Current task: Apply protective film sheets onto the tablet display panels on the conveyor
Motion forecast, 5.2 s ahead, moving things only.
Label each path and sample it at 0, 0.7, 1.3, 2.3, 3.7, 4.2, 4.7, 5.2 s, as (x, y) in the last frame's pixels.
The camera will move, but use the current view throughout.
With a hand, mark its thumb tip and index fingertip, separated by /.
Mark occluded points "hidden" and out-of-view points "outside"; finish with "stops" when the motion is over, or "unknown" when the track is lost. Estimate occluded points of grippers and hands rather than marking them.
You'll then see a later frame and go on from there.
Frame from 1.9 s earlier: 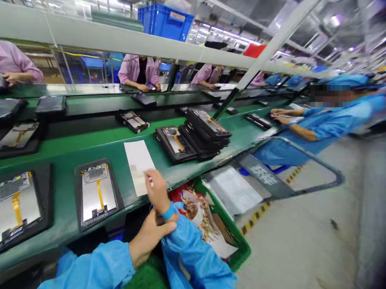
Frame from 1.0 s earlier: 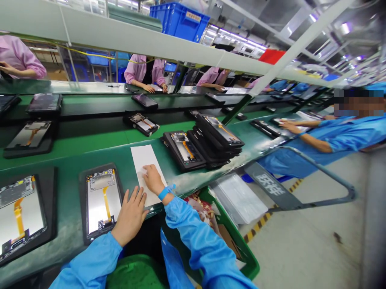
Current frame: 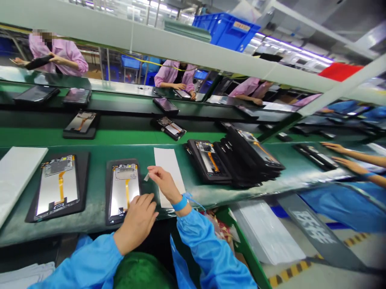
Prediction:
flat silver-white adhesive panel: hidden hidden hidden hidden outside (114, 212) (144, 211) (144, 211)
small translucent tape strip: (147, 177) (117, 180) (118, 179) (121, 175) hidden hidden hidden hidden
left hand: (154, 211)/(156, 204) (110, 196)/(120, 185) (112, 193)/(122, 181) (117, 190)/(122, 183) outside (110, 200)/(113, 194) (145, 202)/(144, 190) (141, 202)/(143, 193)
right hand: (150, 174)/(149, 176) (123, 176)/(123, 179) (124, 175)/(122, 178) (125, 179)/(124, 175) unknown

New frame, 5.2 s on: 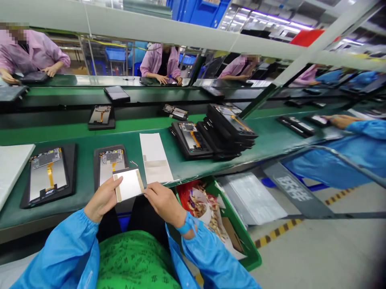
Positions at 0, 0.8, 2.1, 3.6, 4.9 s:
flat silver-white adhesive panel: (128, 185) (142, 186) (161, 200) (107, 169) (108, 167)
left hand: (125, 177)/(128, 171) (137, 176)/(143, 175) (150, 182)/(165, 180) (110, 172)/(104, 166) (106, 176)/(106, 166)
right hand: (148, 195)/(145, 197) (147, 197)/(140, 196) (197, 201)/(194, 200) (126, 166)/(125, 160) (126, 184)/(120, 179)

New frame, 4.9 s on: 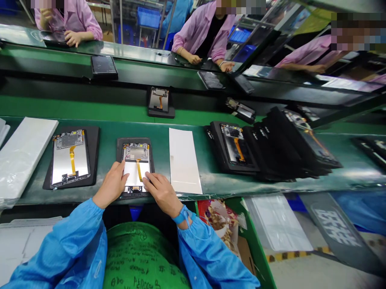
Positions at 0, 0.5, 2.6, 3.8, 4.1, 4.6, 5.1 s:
open tablet panel on black pad: (159, 100) (159, 100) (146, 163) (134, 169) stops
flat silver-white adhesive panel: (136, 173) (142, 104) stops
small translucent tape strip: hidden hidden hidden hidden (173, 163) (180, 159) (143, 163)
left hand: (127, 174)/(128, 162) (125, 174)/(124, 163) (126, 173)/(121, 159) (171, 185)/(178, 177) (172, 186)/(177, 177) (172, 184)/(177, 175) (146, 192)/(153, 188)
right hand: (148, 187)/(142, 181) (147, 186)/(142, 180) (165, 187)/(163, 178) (176, 162)/(170, 159) (174, 160)/(172, 158) (182, 157)/(179, 158) (148, 158)/(148, 159)

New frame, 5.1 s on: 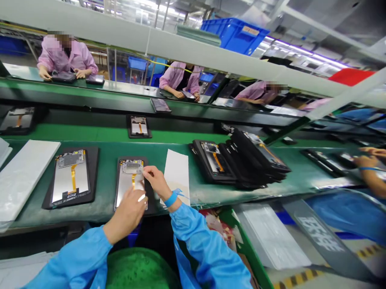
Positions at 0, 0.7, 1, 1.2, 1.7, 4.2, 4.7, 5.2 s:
flat silver-white adhesive panel: hidden hidden hidden hidden hidden (56, 183) (155, 214) (162, 227)
small translucent tape strip: (139, 177) (124, 176) (124, 175) (125, 174) (129, 169) hidden hidden hidden
left hand: (144, 204)/(150, 199) (118, 187)/(128, 177) (119, 186)/(129, 176) (119, 185)/(129, 176) (124, 182)/(129, 175) (42, 178)/(46, 168) (152, 197)/(152, 192) (166, 215)/(167, 201)
right hand: (144, 172)/(144, 174) (131, 170)/(130, 173) (131, 170)/(130, 172) (131, 170)/(130, 172) (135, 170)/(133, 165) (141, 219)/(133, 211) (179, 232)/(171, 228) (184, 224)/(182, 228)

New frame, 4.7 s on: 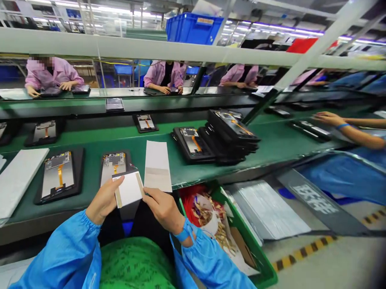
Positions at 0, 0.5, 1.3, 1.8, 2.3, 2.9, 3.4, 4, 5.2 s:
flat silver-white adhesive panel: (129, 189) (134, 200) (137, 189) (154, 203) (139, 198) (94, 196) (116, 183) (117, 182) (140, 121)
left hand: (126, 177)/(130, 174) (135, 187)/(141, 179) (137, 176)/(138, 169) (150, 182)/(159, 183) (126, 189)/(124, 177) (85, 181)/(83, 178) (108, 167)/(106, 166) (107, 170)/(109, 164) (108, 172)/(109, 165)
right hand: (149, 200)/(141, 198) (155, 195)/(153, 198) (135, 207)/(136, 210) (219, 207)/(216, 208) (141, 205)/(137, 189) (116, 168)/(117, 169) (126, 164)/(124, 162) (123, 186)/(120, 178) (125, 186)/(120, 181)

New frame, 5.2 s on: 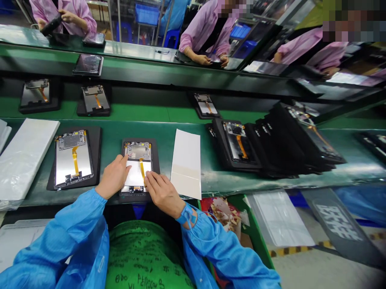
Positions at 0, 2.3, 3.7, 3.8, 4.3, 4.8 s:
open tablet panel on black pad: (95, 99) (122, 113) (135, 175) (135, 177) (138, 172) (138, 172)
left hand: (129, 166)/(129, 156) (124, 114)/(115, 112) (134, 131)/(133, 140) (129, 137)/(129, 138) (113, 185)/(120, 171) (29, 182)/(32, 175)
right hand: (149, 188)/(143, 180) (187, 182)/(181, 172) (147, 203)/(151, 187) (154, 197)/(152, 187) (146, 193)/(139, 186) (144, 194)/(139, 186)

